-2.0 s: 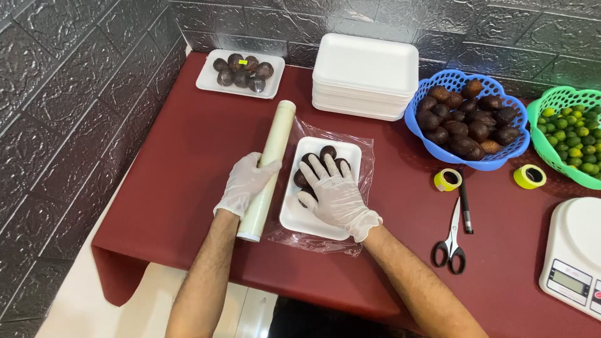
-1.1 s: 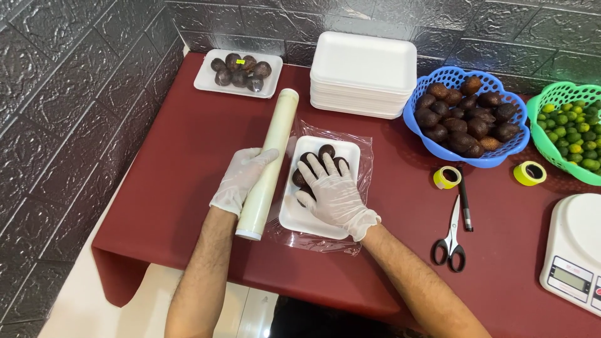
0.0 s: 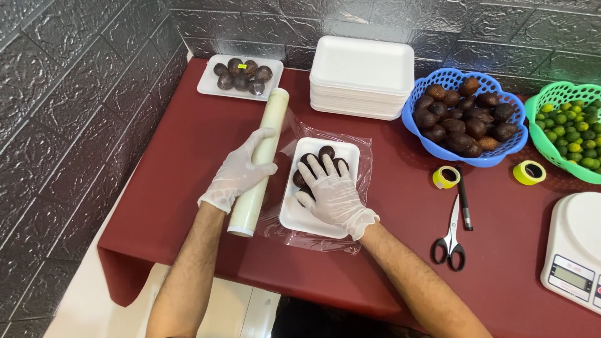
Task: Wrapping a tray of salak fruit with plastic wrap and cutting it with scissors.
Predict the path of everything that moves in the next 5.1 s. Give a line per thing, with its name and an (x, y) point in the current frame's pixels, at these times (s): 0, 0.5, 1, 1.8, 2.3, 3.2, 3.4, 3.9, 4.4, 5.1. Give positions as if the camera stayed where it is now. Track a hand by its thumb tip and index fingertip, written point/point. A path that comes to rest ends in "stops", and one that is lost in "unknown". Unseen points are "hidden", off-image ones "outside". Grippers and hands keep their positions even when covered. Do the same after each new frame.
roll of plastic wrap: (260, 161) (253, 157) (256, 153) (292, 158) (316, 167) (337, 182) (338, 182) (349, 183) (362, 188) (374, 194)
left hand: (277, 172)/(276, 135) (268, 161)/(277, 152) (275, 165)/(275, 139) (303, 159)/(304, 128) (330, 172)/(314, 127) (318, 162)/(324, 147) (326, 170)/(331, 151) (335, 174)/(333, 153) (341, 181)/(332, 154) (341, 181)/(332, 154)
right hand: (296, 196)/(300, 164) (296, 195)/(300, 164) (296, 195)/(300, 164) (297, 197)/(302, 162) (341, 149)/(334, 153) (335, 168)/(339, 175) (337, 166)/(340, 174) (350, 168)/(352, 176) (357, 173)/(364, 179) (363, 184)/(382, 182)

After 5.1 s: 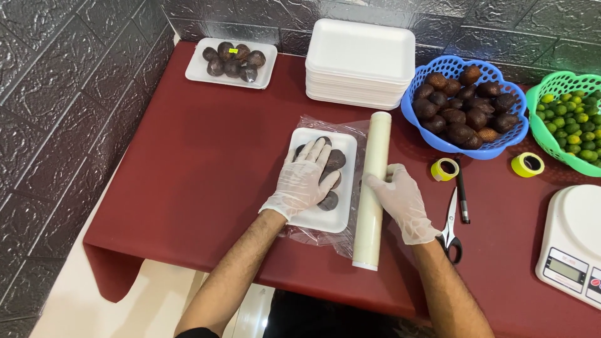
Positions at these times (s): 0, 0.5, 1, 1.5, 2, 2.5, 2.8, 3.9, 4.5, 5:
roll of plastic wrap: (373, 189) (378, 193) (382, 192) (385, 191) (388, 192) (387, 190) (392, 191) stops
left hand: (338, 175)/(329, 146) (338, 174)/(330, 146) (340, 174)/(330, 145) (338, 174)/(330, 145) (367, 194)/(363, 163) (369, 199)/(361, 166) (372, 181)/(368, 151) (371, 186)/(363, 143) (373, 181)/(370, 143) (367, 212)/(361, 178)
right hand: (362, 179)/(380, 176) (366, 177)/(385, 155) (367, 178)/(374, 159) (379, 177)/(375, 159) (381, 178)/(380, 155) (381, 179)/(379, 159) (381, 181)/(386, 156) (379, 182)/(382, 158) stops

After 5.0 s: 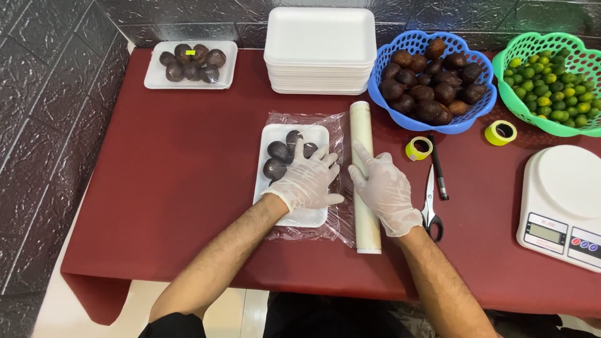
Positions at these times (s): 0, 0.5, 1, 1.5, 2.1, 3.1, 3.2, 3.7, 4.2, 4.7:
roll of plastic wrap: (364, 177) (363, 176) (366, 176) (360, 177) (356, 176) (356, 176) (356, 176) (356, 176) (352, 166) (353, 161)
black-handled scissors: (428, 207) (428, 207) (428, 207) (428, 207) (428, 207) (400, 178) (388, 165) (376, 150) (375, 139) (376, 135)
left hand: (346, 201)/(338, 167) (343, 212)/(339, 167) (338, 233)/(339, 185) (333, 234)/(336, 186) (352, 208)/(357, 187) (257, 150)/(258, 154) (257, 149)/(259, 155) (259, 151)/(262, 157) (257, 146)/(260, 152) (254, 150)/(257, 154)
right hand: (352, 170)/(355, 146) (350, 171)/(354, 146) (352, 170)/(355, 151) (354, 183)/(356, 156) (422, 226)/(427, 209) (400, 197)/(385, 179) (384, 184)/(372, 167) (356, 177)/(358, 164) (358, 166)/(361, 150) (359, 157)/(363, 143)

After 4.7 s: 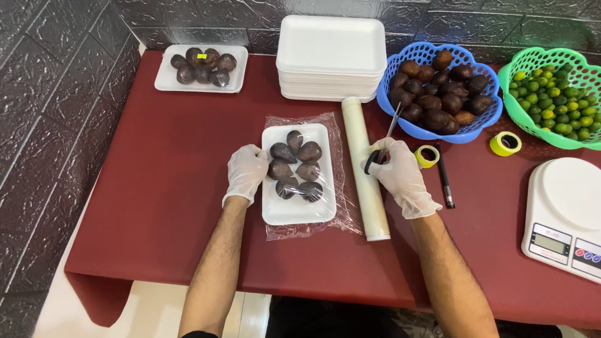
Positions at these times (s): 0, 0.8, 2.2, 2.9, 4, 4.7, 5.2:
black-handled scissors: (385, 143) (419, 214) (373, 256) (373, 256) (377, 269) (375, 264) (375, 260)
left hand: (262, 154)/(264, 158) (366, 194)/(367, 157) stops
right hand: (367, 164)/(371, 151) (401, 235)/(419, 194) (373, 279)/(370, 255) (373, 279)/(371, 255) (379, 298)/(374, 268) (377, 292)/(373, 262) (375, 285)/(374, 260)

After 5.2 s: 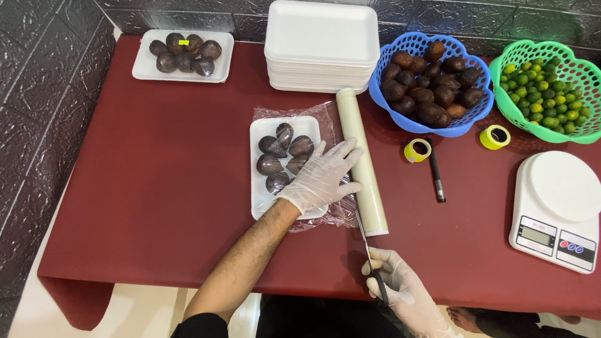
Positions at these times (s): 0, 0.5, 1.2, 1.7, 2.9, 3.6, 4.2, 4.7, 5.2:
black-handled scissors: (368, 255) (368, 251) (367, 246) (367, 244) (367, 235) (365, 229) (364, 224) (362, 220) (362, 214)
left hand: (360, 187)/(361, 149) (360, 187)/(361, 150) (359, 187)/(361, 150) (360, 187)/(362, 150) (358, 170)/(362, 151) (361, 168)/(362, 152) stops
right hand: (369, 280)/(367, 255) (369, 274)/(365, 252) (366, 270)/(365, 247) (365, 267)/(365, 248) (366, 252)/(366, 237) (363, 246)/(364, 231) (362, 237)/(364, 226) (360, 235)/(362, 223) (360, 229)/(361, 218)

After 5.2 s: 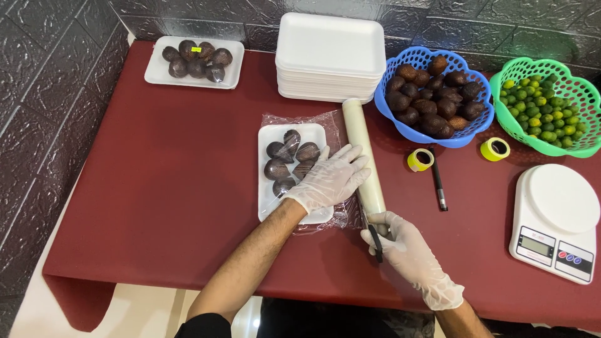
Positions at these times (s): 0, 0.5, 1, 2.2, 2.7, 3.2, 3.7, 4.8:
black-handled scissors: (367, 220) (366, 218) (365, 211) (364, 203) (365, 200) (363, 196) (362, 193) (361, 186)
left hand: (367, 172)/(366, 161) (367, 170)/(367, 163) (366, 168)/(368, 159) (369, 166)/(370, 158) (369, 166)/(368, 159) (367, 164)/(367, 158) (368, 165)/(368, 159) (355, 219)/(358, 203)
right hand: (364, 234)/(366, 224) (364, 231)/(365, 221) (361, 224)/(362, 215) (360, 217)/(363, 208) (359, 214)/(362, 203) (358, 206)/(362, 197) (358, 203)/(362, 195) (359, 196)/(360, 187)

